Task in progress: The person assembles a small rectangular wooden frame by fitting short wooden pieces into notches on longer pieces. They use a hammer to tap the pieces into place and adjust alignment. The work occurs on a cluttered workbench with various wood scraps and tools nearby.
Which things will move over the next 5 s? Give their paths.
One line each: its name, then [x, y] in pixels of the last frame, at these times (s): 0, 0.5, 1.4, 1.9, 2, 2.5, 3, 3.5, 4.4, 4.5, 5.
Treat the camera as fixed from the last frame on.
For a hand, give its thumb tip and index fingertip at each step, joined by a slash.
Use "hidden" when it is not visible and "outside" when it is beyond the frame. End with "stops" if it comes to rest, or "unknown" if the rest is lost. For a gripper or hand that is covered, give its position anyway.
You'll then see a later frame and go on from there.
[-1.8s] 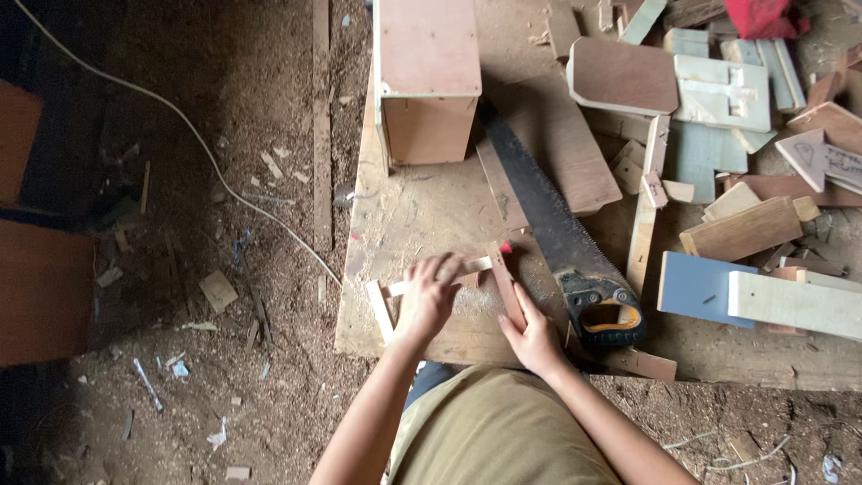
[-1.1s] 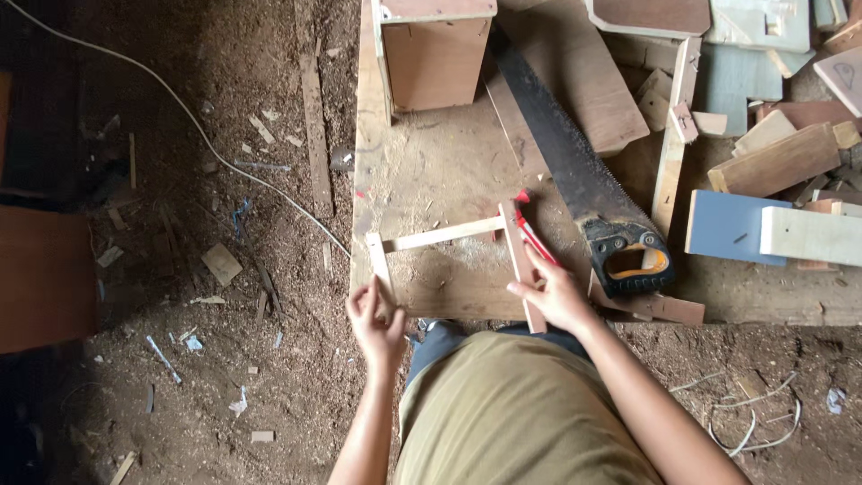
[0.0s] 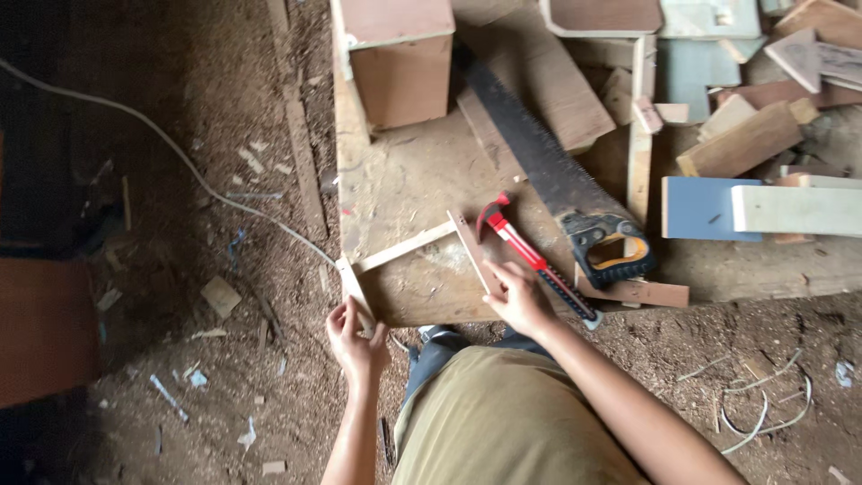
U-shaped wooden frame: [407, 247] [417, 232] stops
long wooden post with crosspieces: [640, 155] [640, 155] [640, 155] [612, 148] [612, 149] [624, 164] [677, 146] [708, 155] [712, 152] [700, 155] [665, 145]
left hand: [383, 324]/[347, 295] [395, 297]/[382, 279] [626, 283]/[640, 266] [610, 204]/[600, 169] [609, 199]/[590, 164] [618, 210]/[605, 188] [670, 191]/[660, 160] [720, 193]/[716, 183] [744, 176]/[735, 171] [738, 175]/[731, 164] [717, 171]/[693, 166]
right hand: [486, 297]/[485, 259] [523, 285]/[526, 263] [618, 288]/[614, 276] [653, 244]/[652, 214] [655, 253]/[653, 221] [647, 259]/[647, 233] [653, 250]/[661, 214] [655, 245]/[644, 245] [668, 232]/[658, 219] [659, 231]/[649, 223] [654, 227]/[648, 215]

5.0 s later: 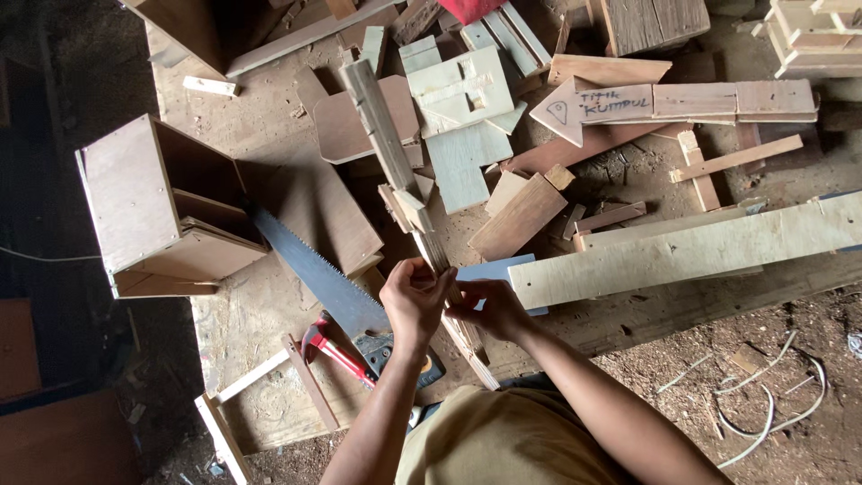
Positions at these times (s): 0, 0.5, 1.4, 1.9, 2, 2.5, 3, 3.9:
long wooden post with crosspieces: [426, 242] [435, 234] [440, 220] [444, 231] stops
pair of short joined wooden sticks: [706, 167] [706, 167] [706, 167] [706, 167] [706, 167] [674, 167] [706, 147] [679, 183]
left hand: [453, 270]/[433, 270] [458, 262]/[437, 265] [439, 253]/[430, 237] [569, 261]/[577, 254] [604, 250]/[606, 237] [656, 218]/[649, 201] [654, 213]/[645, 197] [663, 188]/[651, 191]
right hand: [448, 313]/[449, 298] [463, 303]/[462, 266] [453, 365]/[463, 334] [541, 322]/[533, 315] [618, 271]/[622, 254] [659, 207]/[659, 202] [663, 200]/[679, 192] [671, 244]/[655, 207]

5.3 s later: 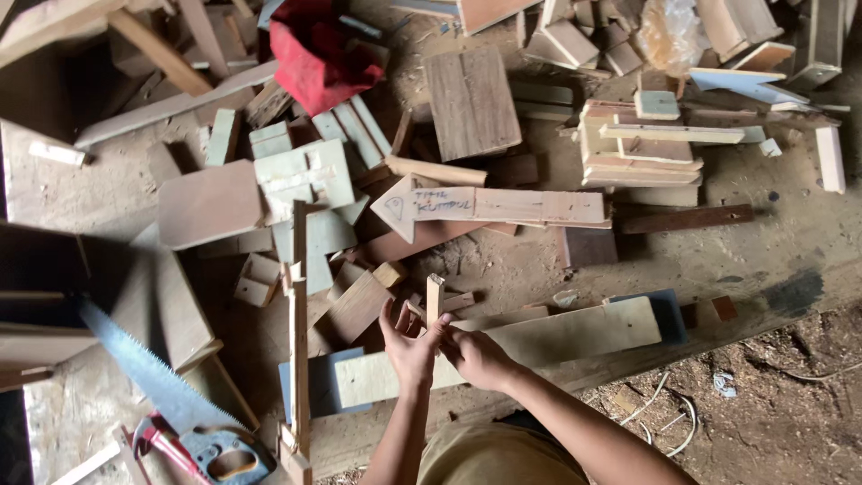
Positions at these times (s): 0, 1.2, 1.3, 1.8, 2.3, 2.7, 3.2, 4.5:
pair of short joined wooden sticks: [435, 313] [255, 413] [252, 418] [256, 414] [248, 409] [244, 404] [242, 451] outside
left hand: [445, 320]/[391, 301] [262, 406]/[244, 401] [258, 407]/[241, 402] [237, 427]/[238, 386] [223, 418]/[227, 390] [226, 406]/[231, 386] [231, 440]/[244, 421] outside
right hand: [447, 347]/[444, 345] [285, 443]/[284, 422] [282, 446]/[284, 420] [306, 434]/[314, 424] [301, 437]/[303, 416] [293, 439]/[295, 419] [286, 459]/[305, 446] outside

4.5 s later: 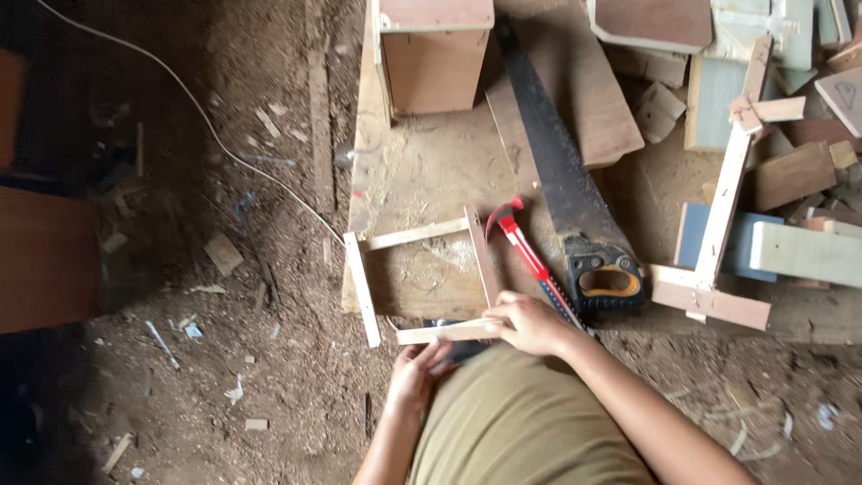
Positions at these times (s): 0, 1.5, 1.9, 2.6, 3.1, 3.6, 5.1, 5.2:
U-shaped wooden frame: [418, 234] [418, 234] [418, 234] [416, 206] stops
pair of short joined wooden sticks: [446, 331] [434, 305] [434, 311] [427, 299] [426, 300] [427, 296] [437, 309] [440, 310]
left hand: [433, 341]/[436, 338] [410, 314]/[416, 313] [413, 316]/[413, 316] [414, 304]/[408, 307] [414, 307]/[392, 305] [420, 322]/[401, 301] [433, 322]/[429, 294] [435, 324]/[429, 301]
right hand: [489, 327]/[485, 316] [500, 296]/[490, 275] [494, 292]/[488, 261] [495, 291]/[497, 257] [463, 323]/[465, 285] [464, 309]/[464, 294] [461, 313]/[457, 296] [463, 315]/[457, 299]

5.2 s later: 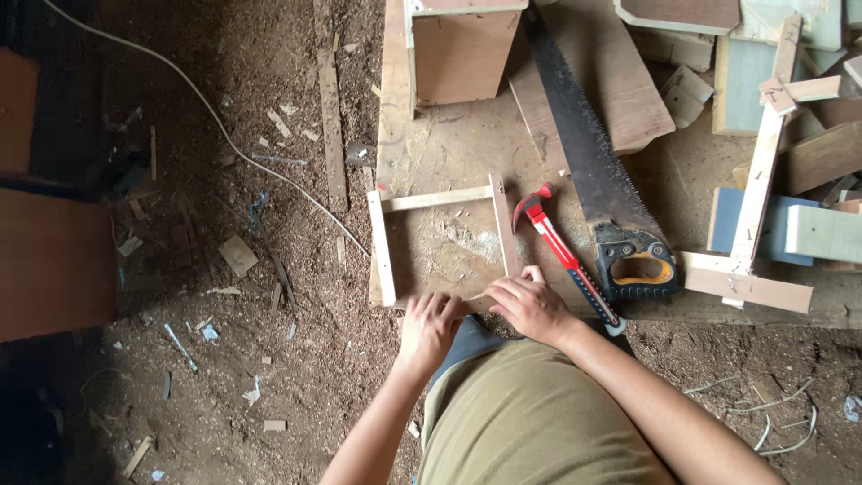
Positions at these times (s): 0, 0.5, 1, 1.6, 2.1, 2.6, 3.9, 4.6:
pair of short joined wooden sticks: [469, 304] [467, 312] [531, 271] [559, 275] [560, 260] [545, 287] [468, 294] [454, 285]
left hand: [463, 319]/[456, 296] [453, 324]/[449, 303] [512, 266]/[529, 244] [553, 282]/[558, 254] [544, 261]/[563, 233] [529, 282]/[551, 248] [457, 311]/[439, 278] [432, 307]/[420, 281]
right hand: [492, 309]/[487, 293] [494, 331]/[493, 297] [550, 287]/[573, 277] [559, 283]/[572, 255] [565, 272]/[583, 228] [551, 328]/[553, 322] [502, 303]/[497, 282] [494, 289]/[490, 272]

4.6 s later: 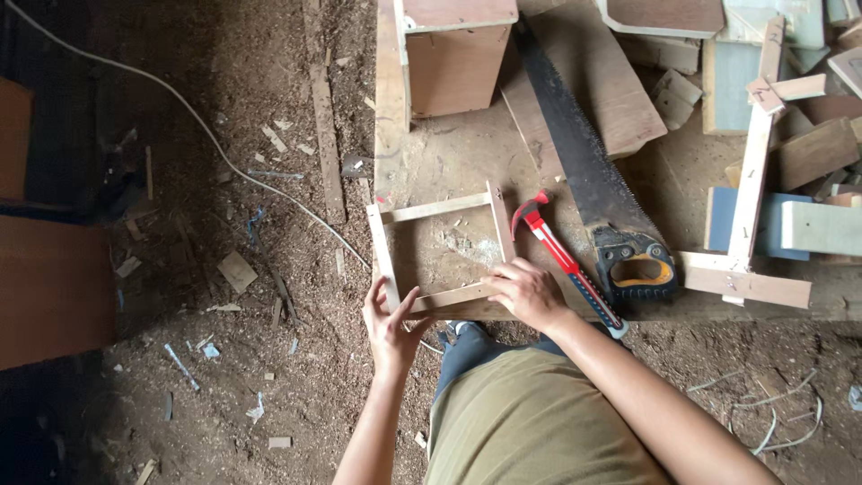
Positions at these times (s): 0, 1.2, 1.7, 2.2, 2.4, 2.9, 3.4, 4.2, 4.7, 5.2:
left hand: [431, 321]/[417, 295] [423, 309]/[420, 297] [415, 310]/[406, 297] [405, 312]/[407, 294] [409, 312]/[408, 293] [413, 312]/[403, 296] [416, 321]/[395, 288] [428, 309]/[416, 287] [478, 293]/[483, 281] [477, 299]/[479, 284]
right hand: [491, 298]/[487, 282] [515, 292]/[522, 260] [505, 287]/[501, 271] [509, 286]/[502, 271] [510, 285]/[505, 271] [508, 283]/[501, 271] [510, 284]/[504, 270] [505, 294]/[498, 278] [509, 288]/[506, 260] [507, 293]/[507, 263]

